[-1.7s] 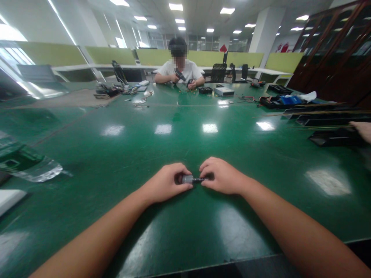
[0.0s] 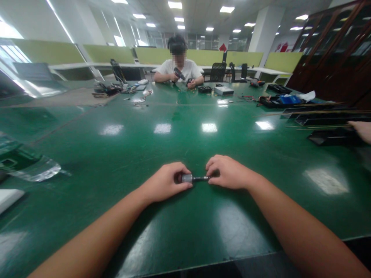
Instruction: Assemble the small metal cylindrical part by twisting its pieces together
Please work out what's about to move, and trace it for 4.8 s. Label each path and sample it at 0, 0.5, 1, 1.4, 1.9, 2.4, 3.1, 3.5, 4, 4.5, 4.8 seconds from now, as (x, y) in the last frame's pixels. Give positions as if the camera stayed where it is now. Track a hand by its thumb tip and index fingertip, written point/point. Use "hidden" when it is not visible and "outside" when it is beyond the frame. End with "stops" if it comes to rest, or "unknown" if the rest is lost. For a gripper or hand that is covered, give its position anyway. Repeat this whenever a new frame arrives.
small dark metal fitting: (210, 178) (211, 177) (206, 177) (198, 177) (199, 177) (199, 177) (199, 177) (201, 177) (202, 177) (204, 177) (206, 178)
right hand: (210, 181)/(207, 180) (213, 181)/(210, 179) (205, 181)/(203, 180) (195, 183)/(193, 179) (199, 185)/(195, 177) (199, 181)/(197, 179) (199, 181)/(196, 180) (200, 182)/(197, 180) (201, 181)/(198, 180) (204, 181)/(201, 180) (205, 182)/(202, 181)

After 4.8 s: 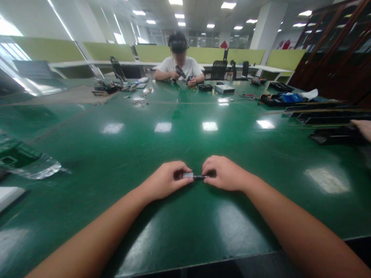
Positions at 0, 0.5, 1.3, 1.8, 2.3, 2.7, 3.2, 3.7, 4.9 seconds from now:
small dark metal fitting: (206, 177) (209, 176) (216, 173) (197, 174) (197, 176) (198, 176) (197, 176) (198, 177) (203, 177)
right hand: (206, 180)/(203, 179) (208, 180)/(206, 178) (219, 175)/(216, 175) (195, 180)/(194, 177) (198, 181)/(195, 177) (197, 179)/(194, 177) (196, 180)/(194, 179) (197, 181)/(195, 180) (203, 181)/(200, 179)

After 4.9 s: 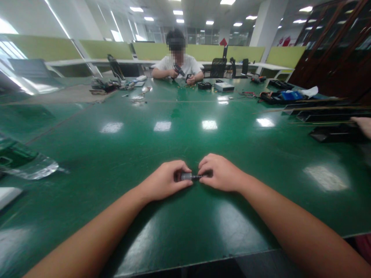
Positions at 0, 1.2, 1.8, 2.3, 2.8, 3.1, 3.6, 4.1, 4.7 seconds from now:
small dark metal fitting: (202, 176) (208, 175) (214, 172) (197, 175) (197, 175) (197, 175) (196, 177) (197, 177) (200, 177)
right hand: (201, 180)/(199, 178) (208, 177)/(205, 176) (216, 175)/(213, 174) (194, 180)/(193, 178) (197, 182)/(194, 178) (196, 180)/(193, 178) (194, 181)/(193, 180) (196, 181)/(195, 180) (198, 181)/(197, 179)

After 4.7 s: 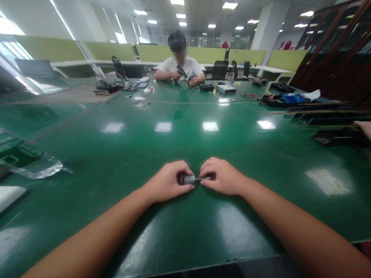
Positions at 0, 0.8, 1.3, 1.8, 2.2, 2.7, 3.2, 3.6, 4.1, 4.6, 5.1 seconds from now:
small dark metal fitting: (203, 178) (209, 177) (211, 176) (217, 175) (201, 178) (200, 175) (201, 175) (201, 176) stops
left hand: (192, 186)/(191, 179) (192, 186)/(191, 178) (191, 186)/(191, 179) (192, 185)/(191, 179) (193, 185)/(193, 178) (194, 177)/(195, 174) (194, 182)/(194, 175) stops
right hand: (202, 182)/(200, 181) (208, 180)/(207, 180) (211, 180)/(209, 179) (218, 177)/(215, 177) (201, 182)/(199, 181) (201, 183)/(196, 176) (200, 180)/(197, 178) (199, 180)/(197, 178) (200, 181)/(198, 179) (201, 181)/(200, 179) (203, 181)/(201, 179)

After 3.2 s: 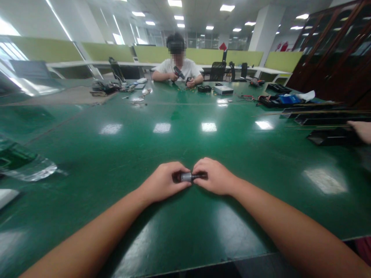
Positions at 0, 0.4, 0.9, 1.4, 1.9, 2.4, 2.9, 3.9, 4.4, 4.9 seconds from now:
small dark metal fitting: (197, 176) (196, 177) (197, 177) (198, 177) (199, 178) (200, 177) (203, 177) (208, 176) (203, 176) (196, 175)
right hand: (195, 181)/(193, 179) (195, 181)/(193, 179) (196, 182)/(194, 180) (196, 182)/(195, 180) (199, 182)/(197, 180) (200, 182)/(198, 180) (202, 181)/(201, 180) (208, 180)/(206, 178) (202, 180)/(201, 178) (196, 185)/(192, 173)

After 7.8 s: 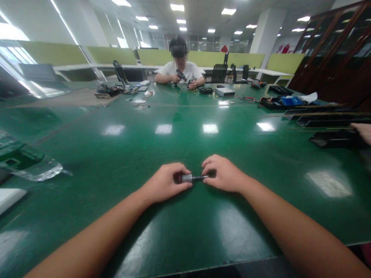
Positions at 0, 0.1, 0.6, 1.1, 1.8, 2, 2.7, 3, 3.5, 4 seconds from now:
small dark metal fitting: (206, 177) (206, 177) (208, 176) (212, 175) (198, 176) stops
left hand: (190, 185)/(190, 178) (190, 185)/(190, 178) (190, 184)/(190, 178) (191, 184)/(190, 178) (191, 179)/(192, 174) stops
right hand: (205, 181)/(204, 179) (206, 180)/(204, 179) (208, 180)/(206, 178) (213, 178)/(211, 176) (197, 185)/(193, 177) (199, 183)/(195, 175) (197, 181)/(194, 178) stops

